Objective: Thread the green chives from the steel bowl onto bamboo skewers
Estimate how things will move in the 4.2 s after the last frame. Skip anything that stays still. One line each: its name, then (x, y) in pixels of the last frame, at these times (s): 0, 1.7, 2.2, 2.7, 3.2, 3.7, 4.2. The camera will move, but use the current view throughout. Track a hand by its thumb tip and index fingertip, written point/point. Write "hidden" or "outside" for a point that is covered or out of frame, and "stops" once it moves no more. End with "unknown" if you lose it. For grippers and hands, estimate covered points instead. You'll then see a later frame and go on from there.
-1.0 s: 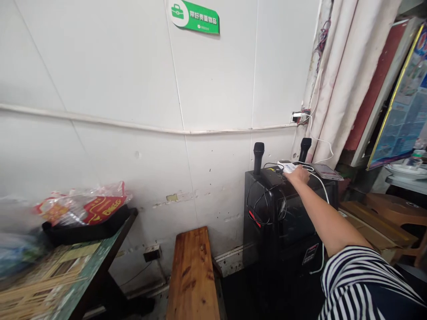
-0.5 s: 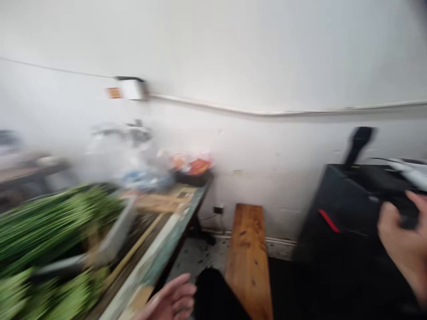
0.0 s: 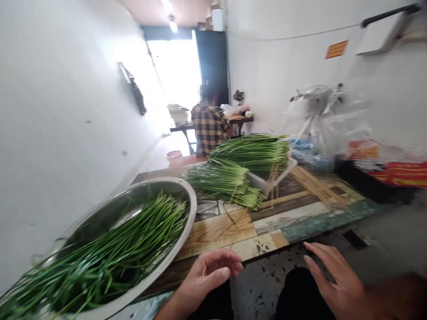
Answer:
bamboo skewer: hidden hidden hidden hidden (219, 228) (201, 172) (186, 186)
bunch of green chives: (113, 253) (113, 253) (153, 229) (165, 221) (161, 210) (152, 225) (153, 226)
right hand: (306, 258)/(299, 244) (311, 176)/(316, 171) unknown

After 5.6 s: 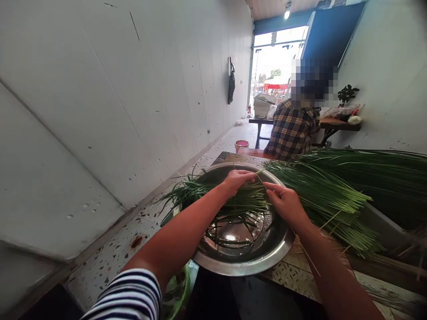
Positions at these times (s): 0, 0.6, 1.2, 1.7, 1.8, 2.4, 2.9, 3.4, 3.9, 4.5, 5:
left hand: (258, 174)/(257, 176) (258, 174)/(257, 176) (258, 174)/(257, 176) (259, 174)/(258, 175) (259, 174)/(258, 175) (245, 186)/(245, 185) (247, 186)/(248, 189) (251, 176)/(255, 174) (257, 173)/(257, 174) stops

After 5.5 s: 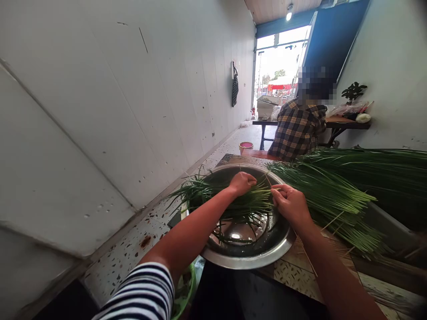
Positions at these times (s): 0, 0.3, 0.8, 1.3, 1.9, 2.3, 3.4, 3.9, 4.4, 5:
left hand: (257, 184)/(258, 182) (257, 186)/(258, 186) (262, 174)/(263, 175) (260, 175)/(263, 173) (260, 176)/(263, 173) (260, 176)/(263, 173) (268, 190)/(272, 187) (258, 190)/(259, 188) (260, 184)/(263, 182) (267, 181)/(266, 178)
right hand: (271, 189)/(270, 190) (272, 190)/(271, 188) (272, 190)/(270, 187) (271, 189)/(269, 187) (272, 190)/(269, 188) (272, 190)/(270, 187) (273, 188)/(272, 184) (272, 195)/(271, 189) (274, 196)/(272, 188) (274, 195)/(278, 184)

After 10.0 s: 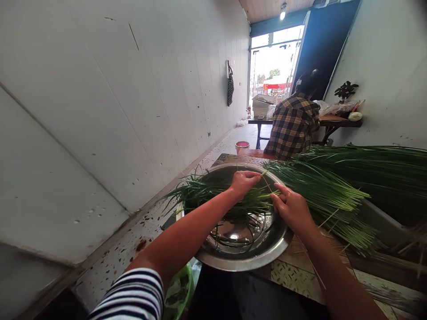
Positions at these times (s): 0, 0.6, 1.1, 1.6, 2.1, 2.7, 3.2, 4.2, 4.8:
left hand: (262, 178)/(262, 176) (263, 179)/(264, 177) (263, 178)/(262, 176) (262, 178)/(262, 176) (262, 178)/(262, 176) (262, 178)/(263, 177) (268, 191)/(272, 189) (261, 174)/(263, 175) (258, 173)/(259, 173)

